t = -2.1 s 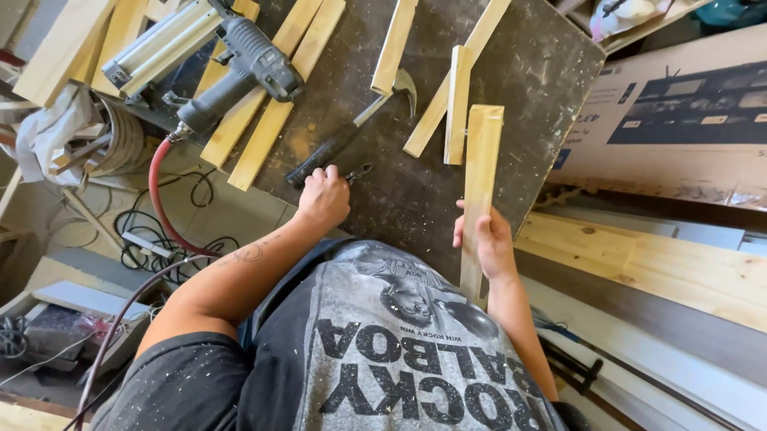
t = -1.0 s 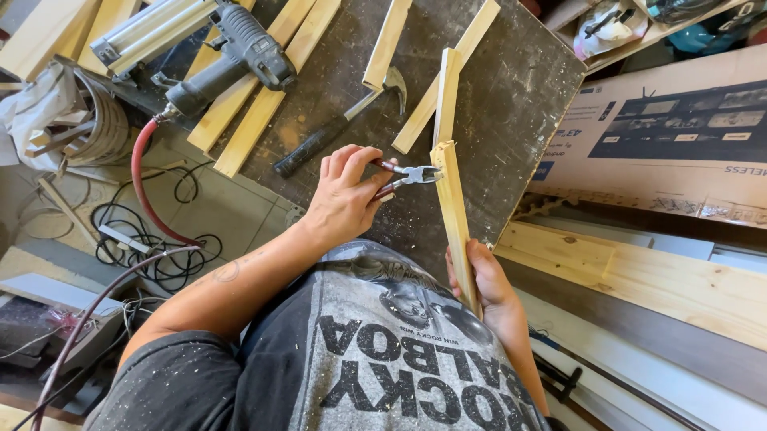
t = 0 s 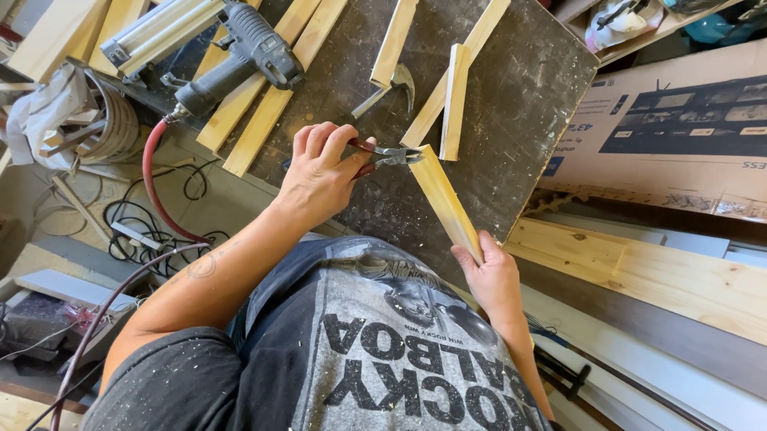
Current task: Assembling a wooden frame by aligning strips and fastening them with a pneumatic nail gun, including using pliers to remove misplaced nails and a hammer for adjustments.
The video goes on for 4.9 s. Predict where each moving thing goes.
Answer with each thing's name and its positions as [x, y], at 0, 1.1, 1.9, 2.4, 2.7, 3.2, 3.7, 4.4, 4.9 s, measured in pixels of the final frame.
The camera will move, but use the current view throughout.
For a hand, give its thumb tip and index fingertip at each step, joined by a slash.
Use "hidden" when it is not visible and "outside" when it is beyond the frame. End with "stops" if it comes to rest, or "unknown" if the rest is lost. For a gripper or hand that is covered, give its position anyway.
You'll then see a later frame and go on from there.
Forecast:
red-handled cutting pliers: [383, 157] [373, 165] [375, 162] [376, 167] [383, 168] [387, 170] [379, 183] [410, 196] [425, 199]
long pine strip with nails: [453, 215] [487, 233] [483, 224] [473, 238] [481, 246] [484, 252] [492, 252] [569, 204] [577, 204]
left hand: [369, 163]/[364, 154] [355, 157]/[352, 160] [355, 145]/[349, 151] [355, 176]/[350, 170] [359, 170]/[356, 167] [346, 174]/[351, 175] [349, 198]/[346, 192] [402, 216]/[384, 212] [410, 212]/[403, 207]
right hand: [453, 246]/[467, 244] [491, 243]/[488, 227] [457, 227]/[485, 208] [461, 242]/[479, 238] [465, 248]/[477, 243] [462, 252]/[475, 248] [461, 247]/[481, 243] [570, 207]/[542, 195] [576, 186]/[552, 196]

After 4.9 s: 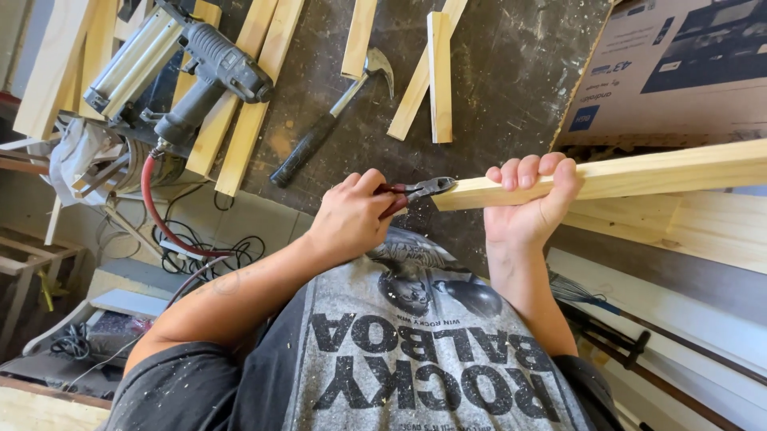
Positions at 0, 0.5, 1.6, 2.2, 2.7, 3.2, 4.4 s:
red-handled cutting pliers: [412, 193] [411, 193] [409, 194] [412, 189] [417, 193] [412, 219] [422, 207]
long pine strip with nails: [575, 181] [573, 174] [568, 164] [563, 157] [560, 151] stops
left hand: [398, 209]/[391, 204] [399, 212]/[395, 199] [402, 213]/[388, 203] [395, 178]/[382, 179] [389, 203]/[388, 196] [382, 263]/[374, 230] [404, 229]/[406, 215]
right hand: [571, 161]/[546, 174] [566, 155]/[547, 171] [557, 147]/[542, 165] [538, 138]/[534, 158] [537, 134]/[531, 154] [539, 140]/[531, 159] [527, 141]/[526, 156]

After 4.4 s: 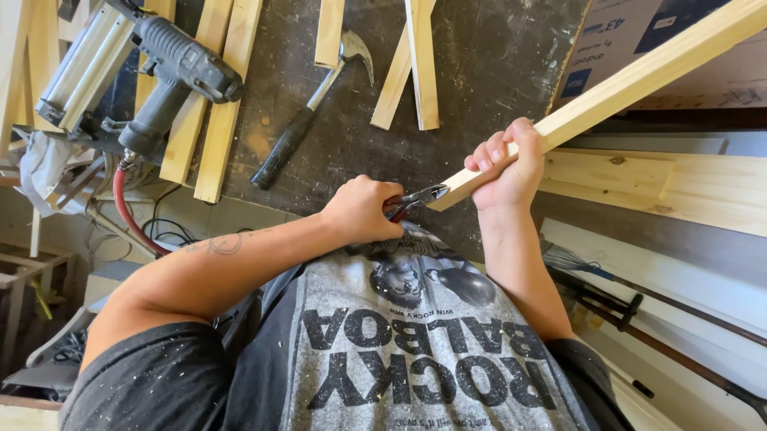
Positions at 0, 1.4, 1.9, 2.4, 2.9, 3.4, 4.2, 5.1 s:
red-handled cutting pliers: [410, 201] [403, 213] [385, 185] [340, 179] [331, 175] [325, 181] [327, 182] [335, 177]
long pine strip with nails: [545, 134] [538, 138] [515, 124] [449, 163] [453, 156] stops
left hand: [392, 225]/[394, 209] [382, 245]/[383, 232] [357, 203]/[366, 179] [313, 192]/[317, 179] [317, 203]/[318, 194] [310, 208]/[313, 197] [312, 200]/[309, 183] [313, 214]/[319, 199]
right hand: [515, 128]/[514, 145] [507, 141]/[507, 160] [449, 176]/[475, 177] [370, 190]/[390, 167] [363, 171]/[387, 161] [369, 171]/[389, 165] [366, 170]/[387, 165] [374, 165]/[388, 168]

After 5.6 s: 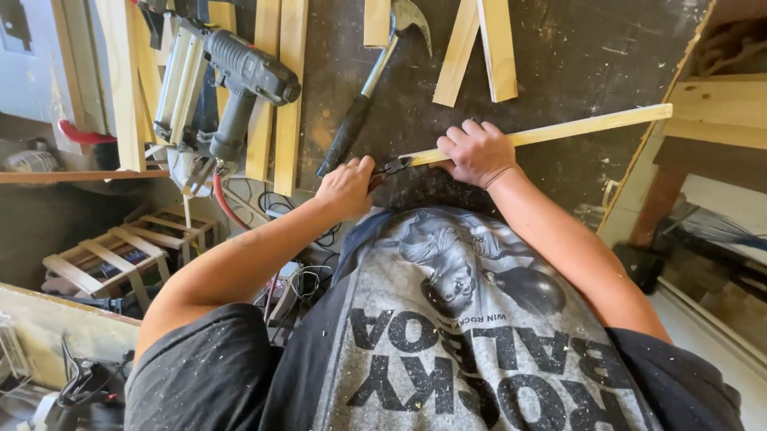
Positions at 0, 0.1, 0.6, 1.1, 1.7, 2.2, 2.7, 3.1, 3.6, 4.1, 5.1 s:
red-handled cutting pliers: [386, 170] [386, 169] [388, 171] [357, 178] [369, 178] [373, 179] [372, 188] [371, 187] [353, 194] [325, 209] [351, 193]
long pine strip with nails: [536, 135] [536, 136] [542, 133] [529, 140] [522, 140] [524, 137] [515, 135] stops
pine strip with a white edge: [497, 40] [497, 40] [497, 40] [497, 40] [497, 40] [497, 40] [488, 24] [517, 27] outside [329, 27] [329, 27]
narrow pine strip: [464, 35] [464, 35] [464, 35] [464, 35] [464, 35] [464, 35] [464, 35] [464, 35] [464, 35] outside [506, 186]
short pine strip: [376, 22] [376, 22] [376, 22] [376, 22] [376, 22] [376, 22] [376, 22] [376, 22] outside [314, 42] [314, 42]
left hand: [368, 199]/[369, 175] [368, 196]/[368, 172] [378, 205]/[377, 180] [363, 183]/[378, 181] [370, 201]/[360, 204] [374, 205]/[362, 209] [377, 207]/[358, 218] [375, 207]/[360, 218] [362, 216]/[355, 222] [333, 223]/[335, 224] [351, 220]/[351, 214]
right hand: [426, 161]/[453, 149] [426, 161]/[454, 148] [428, 160]/[453, 146] [438, 179]/[447, 135] [444, 161]/[445, 132] [438, 155]/[441, 124] [481, 52]/[511, 30] [521, 62]/[532, 54] outside outside [487, 193]/[489, 176]

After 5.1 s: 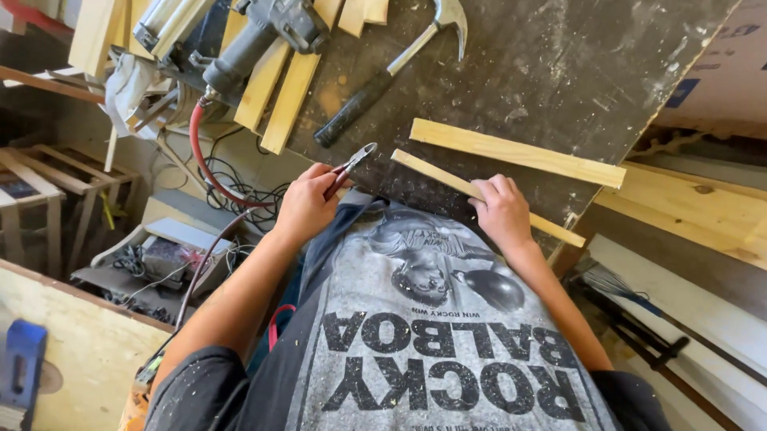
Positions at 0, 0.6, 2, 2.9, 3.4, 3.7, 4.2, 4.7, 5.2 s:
red-handled cutting pliers: [348, 168] [353, 183] [357, 184] [353, 164] [360, 164] [410, 174] [470, 129] [470, 132] [398, 127]
long pine strip with nails: [518, 152] [518, 152] [518, 152] [518, 152] [528, 128] [717, 151] [701, 205] [633, 190] [501, 211]
narrow pine strip: [488, 199] [493, 193] [494, 192] [492, 194] [492, 198] [492, 198] [507, 174] [515, 180] [515, 180]
left hand: [340, 195]/[342, 189] [337, 210]/[339, 203] [340, 209]/[342, 205] [340, 196]/[341, 187] [349, 193]/[354, 184] [396, 198]/[395, 181] [457, 140]/[452, 140] [464, 196]/[483, 158] [415, 184]/[410, 166]
right hand: [469, 202]/[475, 186] [451, 169]/[445, 160] [440, 184]/[451, 164] [458, 180]/[472, 169] [502, 126]/[523, 108] outside outside [716, 207]/[680, 181] [553, 218]/[517, 228]

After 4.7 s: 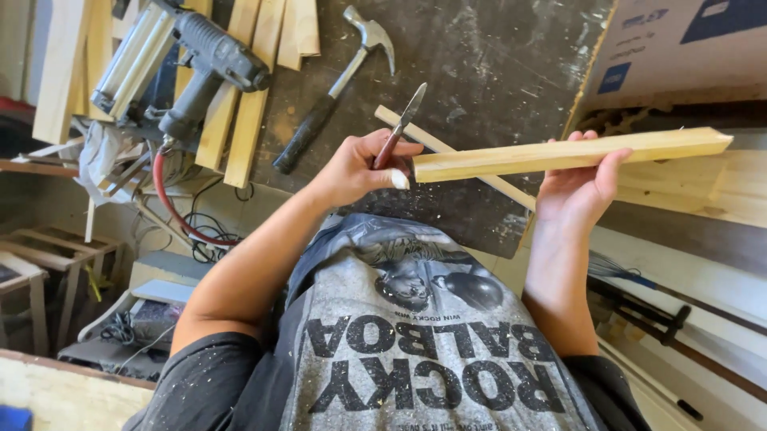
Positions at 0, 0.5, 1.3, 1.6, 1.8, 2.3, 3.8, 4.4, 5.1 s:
red-handled cutting pliers: [399, 126] [338, 135] [318, 154] [334, 168] [335, 177] [334, 183] [343, 187] [350, 187] [352, 190]
long pine strip with nails: [563, 154] [454, 199] [430, 200] [417, 205] [416, 208] [416, 208] [418, 212] [414, 218] [417, 219]
left hand: [407, 184]/[417, 148] [365, 185]/[357, 169] [320, 177]/[326, 171] [317, 187]/[318, 177] [311, 191]/[317, 183] [302, 200]/[311, 192] [324, 198]/[320, 191] [324, 210]/[315, 211] [327, 230]/[325, 234]
right hand: [632, 151]/[599, 137] [508, 198]/[478, 215] [400, 196]/[409, 182] [405, 209]/[409, 213] [403, 212]/[406, 217] [397, 218]/[408, 209] [402, 222]/[411, 217] [393, 230]/[409, 220] [394, 234]/[410, 222]

